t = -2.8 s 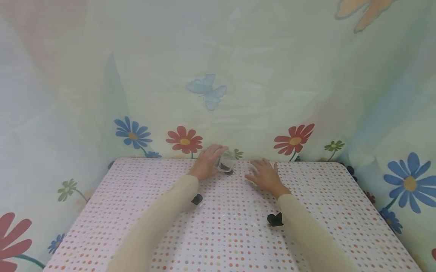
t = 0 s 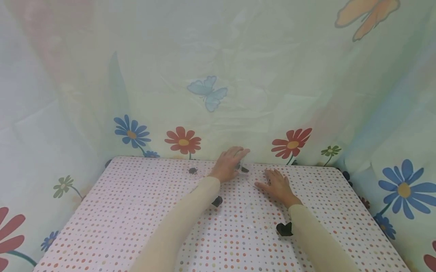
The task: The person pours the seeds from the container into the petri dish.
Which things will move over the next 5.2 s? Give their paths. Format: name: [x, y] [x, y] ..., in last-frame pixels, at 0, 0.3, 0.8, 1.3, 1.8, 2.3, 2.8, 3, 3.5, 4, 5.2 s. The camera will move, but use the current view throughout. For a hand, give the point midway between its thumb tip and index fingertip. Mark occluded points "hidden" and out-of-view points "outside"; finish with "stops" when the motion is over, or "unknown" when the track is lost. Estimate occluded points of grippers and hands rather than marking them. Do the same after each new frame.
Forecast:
clear plastic seed container: [240, 163] [243, 163] [247, 164] [249, 165] [250, 166] [252, 166] [253, 166] stops
left hand: [253, 160] [256, 161] [260, 161] [261, 160] [262, 162] [266, 163] [268, 163] [267, 163] [267, 164] stops

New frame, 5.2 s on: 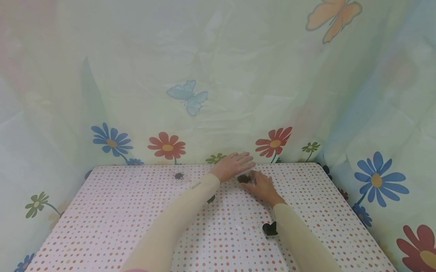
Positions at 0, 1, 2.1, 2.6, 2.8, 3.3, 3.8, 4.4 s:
clear plastic seed container: [242, 168] [234, 165] [218, 166] [217, 168] [216, 168] [215, 169] [213, 171] [203, 169]
left hand: [255, 165] [247, 161] [230, 163] [226, 166] [224, 166] [223, 169] [219, 168] [209, 166]

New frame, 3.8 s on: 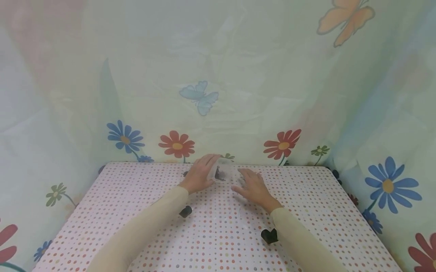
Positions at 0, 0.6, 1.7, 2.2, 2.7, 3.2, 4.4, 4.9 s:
clear plastic seed container: [221, 170] [211, 168] [191, 167] [184, 168] [175, 169] [166, 172] [159, 176] [159, 179]
left hand: [227, 167] [217, 166] [202, 165] [195, 165] [182, 168] [175, 170] [166, 174] [171, 173]
right hand: [245, 178] [239, 177] [230, 178] [230, 178] [228, 178] stops

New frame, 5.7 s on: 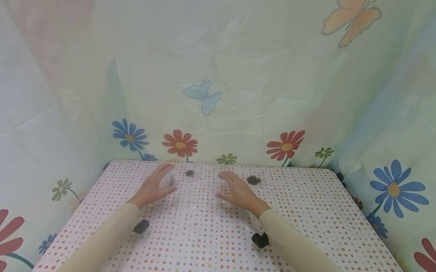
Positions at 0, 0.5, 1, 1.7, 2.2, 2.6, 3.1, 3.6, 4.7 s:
clear petri dish lid: [186, 202] [186, 202] [186, 202] [186, 202] [186, 202] [186, 201] [186, 198] [190, 192] [190, 183]
left hand: [185, 176] [193, 183] [197, 192] unknown
right hand: [226, 184] [226, 187] [226, 193] [225, 204] [224, 208] stops

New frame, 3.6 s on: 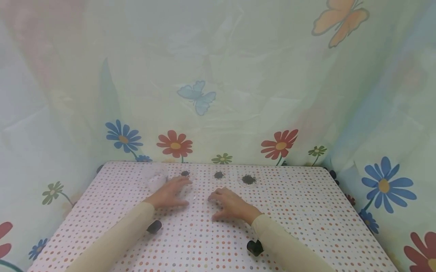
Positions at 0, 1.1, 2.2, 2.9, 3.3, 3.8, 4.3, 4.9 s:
clear petri dish lid: [185, 193] [185, 183] [186, 177] stops
left hand: [200, 192] [199, 180] [202, 175] [202, 171] [202, 170] [202, 171] stops

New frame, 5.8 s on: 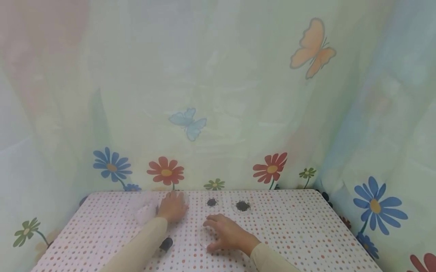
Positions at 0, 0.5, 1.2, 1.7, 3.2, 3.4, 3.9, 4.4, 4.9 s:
clear petri dish lid: [212, 234] [213, 229] [213, 221] [215, 215] [215, 206] stops
right hand: [214, 237] [215, 232] [217, 222] [219, 216] [217, 210] [217, 210] [218, 209] [218, 208] [218, 205]

